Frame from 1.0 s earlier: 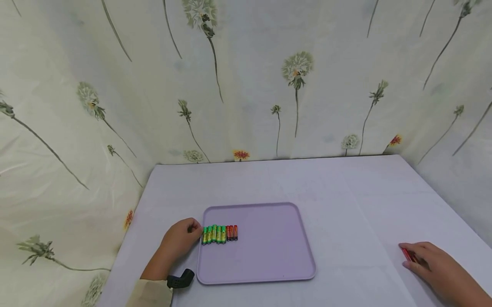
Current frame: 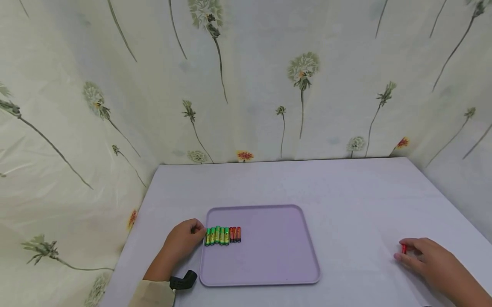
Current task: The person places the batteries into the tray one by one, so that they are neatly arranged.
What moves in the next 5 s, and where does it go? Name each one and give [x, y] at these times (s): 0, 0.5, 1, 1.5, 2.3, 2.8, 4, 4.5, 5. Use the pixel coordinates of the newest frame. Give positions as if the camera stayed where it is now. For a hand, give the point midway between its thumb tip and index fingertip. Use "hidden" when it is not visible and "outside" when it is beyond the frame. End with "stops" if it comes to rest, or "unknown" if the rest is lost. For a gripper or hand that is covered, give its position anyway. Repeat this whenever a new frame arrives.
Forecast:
red AAA battery: [404, 249] [387, 237] [364, 230] [343, 222] [317, 214] [297, 212] [260, 215] [251, 220] [245, 226]
right hand: [400, 247] [383, 237] [362, 229] [344, 222] [320, 214] [301, 213] [265, 217] [257, 221] [252, 228]

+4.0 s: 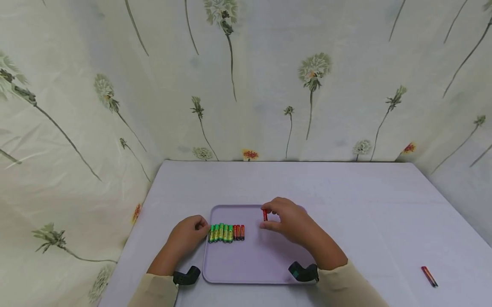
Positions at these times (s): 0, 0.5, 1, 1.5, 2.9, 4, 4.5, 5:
red AAA battery: [265, 215] [256, 219] [250, 225] [250, 228] [244, 230] stops
right hand: [270, 216] [262, 220] [256, 227] [256, 231] [251, 232] [264, 223] [284, 212] [312, 212]

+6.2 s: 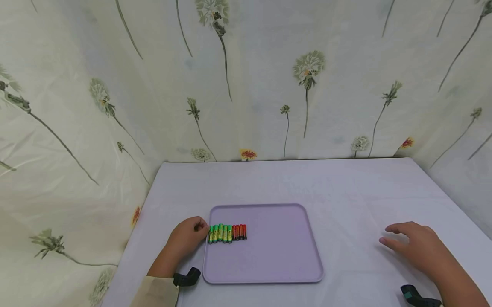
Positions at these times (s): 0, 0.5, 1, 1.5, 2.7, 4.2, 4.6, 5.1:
red and black AAA battery: [429, 270] [429, 270] [429, 270] [429, 270] [432, 270] [368, 237] [348, 226] [327, 216]
right hand: [385, 233] [400, 246] [406, 257] [415, 266] [427, 269] [368, 235] [349, 225] [329, 214]

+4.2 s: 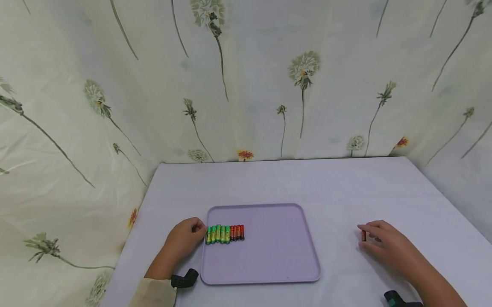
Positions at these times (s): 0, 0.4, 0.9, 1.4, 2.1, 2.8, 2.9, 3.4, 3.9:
red and black AAA battery: [364, 235] [344, 225] [324, 216] [305, 211] [276, 210] [255, 222] [254, 224] [252, 230] [249, 231]
right hand: [364, 233] [345, 224] [326, 214] [309, 211] [281, 211] [261, 222] [260, 224] [257, 231] [253, 231]

